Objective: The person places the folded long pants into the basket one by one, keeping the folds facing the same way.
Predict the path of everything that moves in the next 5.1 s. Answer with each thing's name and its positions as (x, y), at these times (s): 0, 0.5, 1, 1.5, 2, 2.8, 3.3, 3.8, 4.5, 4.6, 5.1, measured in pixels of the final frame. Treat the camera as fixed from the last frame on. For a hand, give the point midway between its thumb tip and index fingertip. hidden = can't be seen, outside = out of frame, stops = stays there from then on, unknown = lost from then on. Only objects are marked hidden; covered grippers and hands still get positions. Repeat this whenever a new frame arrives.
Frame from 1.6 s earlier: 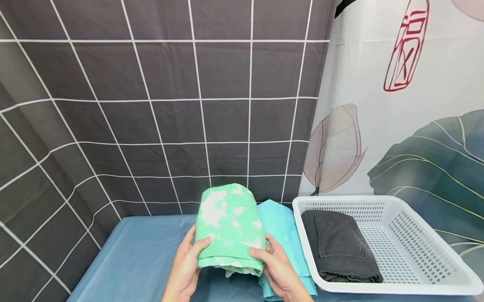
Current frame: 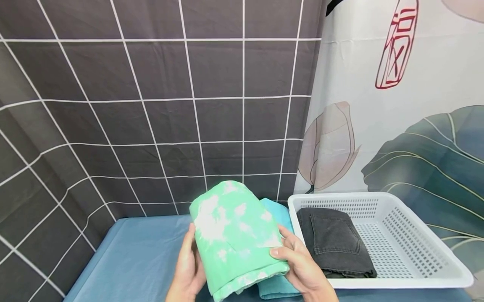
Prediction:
green and white tie-dye folded pants: (237, 237) (239, 238) (243, 241) (249, 243) (253, 243) (260, 242) (268, 236) (275, 229) (292, 225) (296, 224) (313, 219)
left hand: (203, 222) (206, 225) (205, 225) (203, 223) (208, 225) (215, 226) (223, 221) (231, 210) (249, 200) (252, 199) (270, 191)
right hand: (272, 236) (275, 236) (277, 237) (283, 235) (291, 230) (302, 224) (309, 219) (315, 217) (331, 217) (335, 217) (356, 222)

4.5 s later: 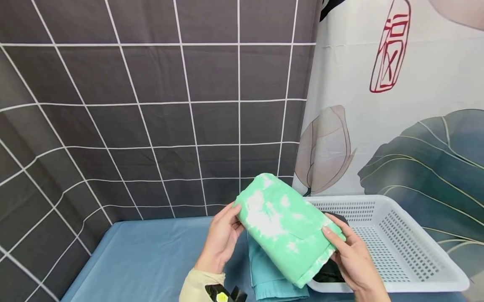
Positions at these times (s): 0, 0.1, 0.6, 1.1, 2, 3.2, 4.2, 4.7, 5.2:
green and white tie-dye folded pants: (288, 228) (291, 227) (309, 221) (326, 220) (352, 219) (379, 222) (385, 229) (383, 231) (383, 234)
left hand: (245, 203) (248, 201) (267, 194) (285, 190) (314, 193) (348, 196) (356, 211) (358, 220) (363, 230)
right hand: (327, 219) (331, 220) (352, 225) (367, 226) (401, 230) (436, 241) (440, 248) (436, 250) (429, 244)

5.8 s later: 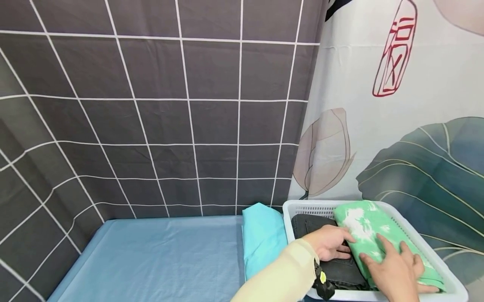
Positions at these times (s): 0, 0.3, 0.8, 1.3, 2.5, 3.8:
left hand: (361, 240) (357, 240) (331, 219) (289, 202) (242, 216) (246, 209)
right hand: (376, 247) (367, 250) (362, 254) (360, 253) (359, 246) (310, 252)

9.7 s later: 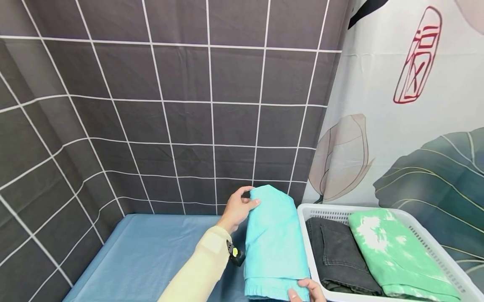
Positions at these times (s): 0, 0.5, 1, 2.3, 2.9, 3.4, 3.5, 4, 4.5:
turquoise folded pants: (275, 243) (279, 240) (285, 236) (311, 228) (330, 230) (342, 233) (345, 233) (355, 231) (369, 228)
left hand: (261, 196) (262, 191) (264, 187) (272, 185) (281, 189) (286, 192) (288, 195) (297, 204) (309, 209)

